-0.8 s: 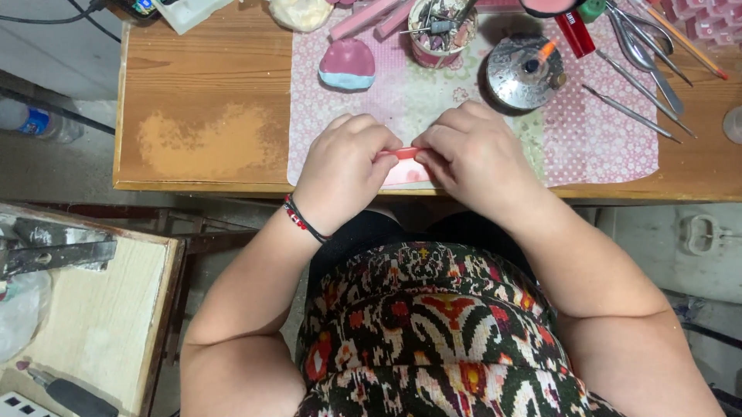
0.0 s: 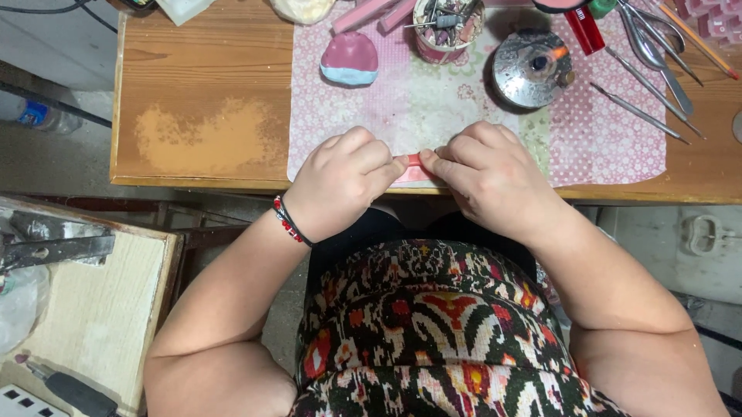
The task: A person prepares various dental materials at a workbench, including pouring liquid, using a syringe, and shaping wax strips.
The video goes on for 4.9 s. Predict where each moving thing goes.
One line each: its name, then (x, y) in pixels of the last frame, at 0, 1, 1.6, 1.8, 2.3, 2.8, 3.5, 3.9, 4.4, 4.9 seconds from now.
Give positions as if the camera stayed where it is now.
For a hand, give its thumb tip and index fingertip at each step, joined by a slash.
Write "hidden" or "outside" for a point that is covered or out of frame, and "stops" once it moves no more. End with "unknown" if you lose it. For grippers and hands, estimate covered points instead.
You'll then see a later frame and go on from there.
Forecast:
pink folded wax strip: (414, 166) (447, 178) (449, 183) (453, 189) (543, 75) (537, 76) (589, 42) (528, 74) (563, 51) (461, 106)
left hand: (401, 165)/(396, 168) (414, 190)/(415, 154) (406, 193)/(414, 174) (419, 195)/(426, 179) (390, 166)/(383, 150) (391, 161)/(389, 149) (391, 157)/(391, 147) (390, 156)/(390, 146) (391, 156)/(391, 146) (351, 154)/(346, 139)
right hand: (431, 162)/(437, 167) (482, 188)/(479, 153) (511, 183)/(501, 163) (496, 194)/(483, 172) (589, 59)/(589, 61) (581, 72)/(571, 73) (631, 22)/(633, 50) (567, 62)/(566, 64) (608, 25)/(610, 52) (503, 103)/(502, 101)

